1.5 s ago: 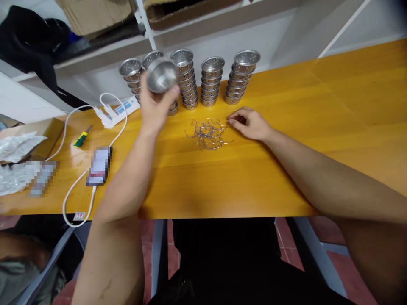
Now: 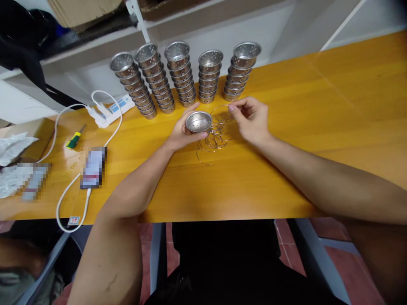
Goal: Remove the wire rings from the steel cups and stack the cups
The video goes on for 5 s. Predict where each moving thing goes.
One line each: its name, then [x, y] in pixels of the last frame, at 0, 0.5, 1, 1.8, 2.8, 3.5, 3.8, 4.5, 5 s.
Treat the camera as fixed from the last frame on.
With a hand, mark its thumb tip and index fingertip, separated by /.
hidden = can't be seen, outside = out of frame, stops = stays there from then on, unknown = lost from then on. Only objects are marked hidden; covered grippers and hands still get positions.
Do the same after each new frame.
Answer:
perforated steel cup: [198, 124] [207, 132] [209, 131] [191, 119] stops
thin wire ring: [222, 109] [218, 118] [218, 119] [221, 112] [222, 114] [210, 100] [201, 111] stops
left hand: [204, 139]/[201, 112] [212, 147]/[211, 121] [213, 146]/[211, 120] [201, 129]/[190, 111] [202, 131]/[191, 109] stops
right hand: [228, 107]/[227, 110] [213, 122]/[214, 119] [216, 122]/[217, 122] [225, 110]/[222, 110] [221, 110]/[223, 113] [201, 103]/[211, 102] [196, 113]/[199, 112] stops

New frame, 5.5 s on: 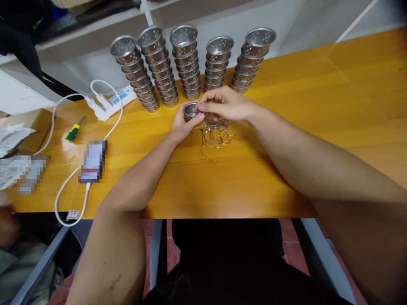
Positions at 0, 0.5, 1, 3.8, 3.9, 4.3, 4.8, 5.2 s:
perforated steel cup: [192, 112] [194, 112] [194, 113] [331, 82] stops
perforated steel cup: [259, 41] [259, 41] [259, 41] [259, 41] [259, 41] [264, 45] [278, 24] [193, 109]
left hand: [200, 120]/[197, 105] [204, 124]/[198, 105] [204, 125]/[198, 106] [194, 114]/[189, 101] [195, 115]/[191, 102] [195, 115]/[192, 103] [196, 116]/[193, 104] [202, 125]/[192, 96]

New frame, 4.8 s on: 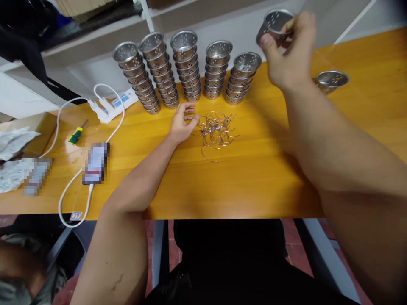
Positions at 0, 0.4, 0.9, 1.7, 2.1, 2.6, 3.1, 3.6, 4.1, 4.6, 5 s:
perforated steel cup: [276, 28] [194, 111] [189, 109] [190, 110] [190, 110] [192, 112] [194, 113] [195, 113] [196, 113] [198, 114] [200, 115]
thin wire ring: hidden hidden hidden hidden [214, 123] [218, 113] [210, 106] [207, 101] [207, 103] stops
left hand: [197, 117]/[194, 106] [203, 126]/[193, 98] [199, 119]/[188, 100] [200, 119]/[190, 101] [200, 119]/[190, 101] [202, 122]/[194, 102] [204, 123]/[194, 102] [206, 125]/[195, 100] [206, 126]/[196, 100] [205, 127]/[197, 102] [207, 131]/[199, 101]
right hand: [258, 42]/[279, 41] [190, 123]/[197, 119] [216, 126]/[215, 125] [219, 126]/[216, 127] [217, 122]/[216, 125] [224, 108]/[223, 111] [207, 105]/[204, 103] [200, 105]/[201, 100] [199, 107]/[199, 103] stops

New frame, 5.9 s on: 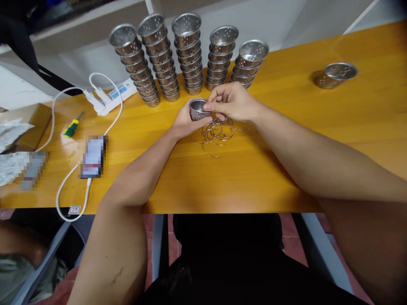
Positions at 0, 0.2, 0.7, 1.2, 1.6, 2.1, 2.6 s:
left hand: [210, 123]/[205, 102] [209, 123]/[204, 102] [209, 121]/[201, 98] stops
right hand: [200, 110]/[209, 107] [199, 109]/[209, 108] [198, 115]/[203, 101] [198, 110]/[202, 110] [196, 116]/[200, 118] [195, 118]/[191, 117] [199, 115]/[199, 114]

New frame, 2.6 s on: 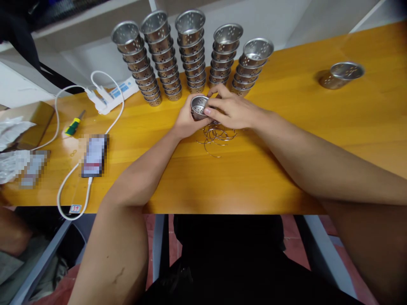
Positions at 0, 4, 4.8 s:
perforated steel cup: [200, 108] hidden [354, 67]
left hand: [209, 123]/[204, 96] [209, 117]/[207, 103] [209, 118]/[208, 105]

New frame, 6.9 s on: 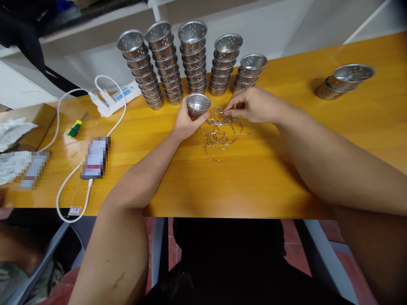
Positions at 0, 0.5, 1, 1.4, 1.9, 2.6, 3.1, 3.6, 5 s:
perforated steel cup: [198, 106] [199, 107] [206, 112] [205, 111] [210, 116] [203, 111] [207, 110] [206, 111] [205, 115]
thin wire ring: [221, 114] [224, 110] [221, 106] [222, 108] [221, 106] [217, 100] [216, 99] [216, 101] [210, 113]
left hand: [206, 114]/[197, 96] [206, 117]/[201, 101] [209, 123]/[211, 106] [209, 120]/[209, 107] [212, 133]/[212, 106] [210, 125]/[202, 100] [214, 125]/[210, 100] [211, 127]/[207, 101] [212, 127]/[210, 108]
right hand: [216, 117]/[222, 116] [226, 110]/[228, 110] [213, 104]/[223, 105] [217, 109]/[224, 106] [213, 113]/[220, 111] [208, 105]/[219, 101] [209, 103]/[217, 101] [208, 106]/[215, 104] [205, 119]/[207, 112]

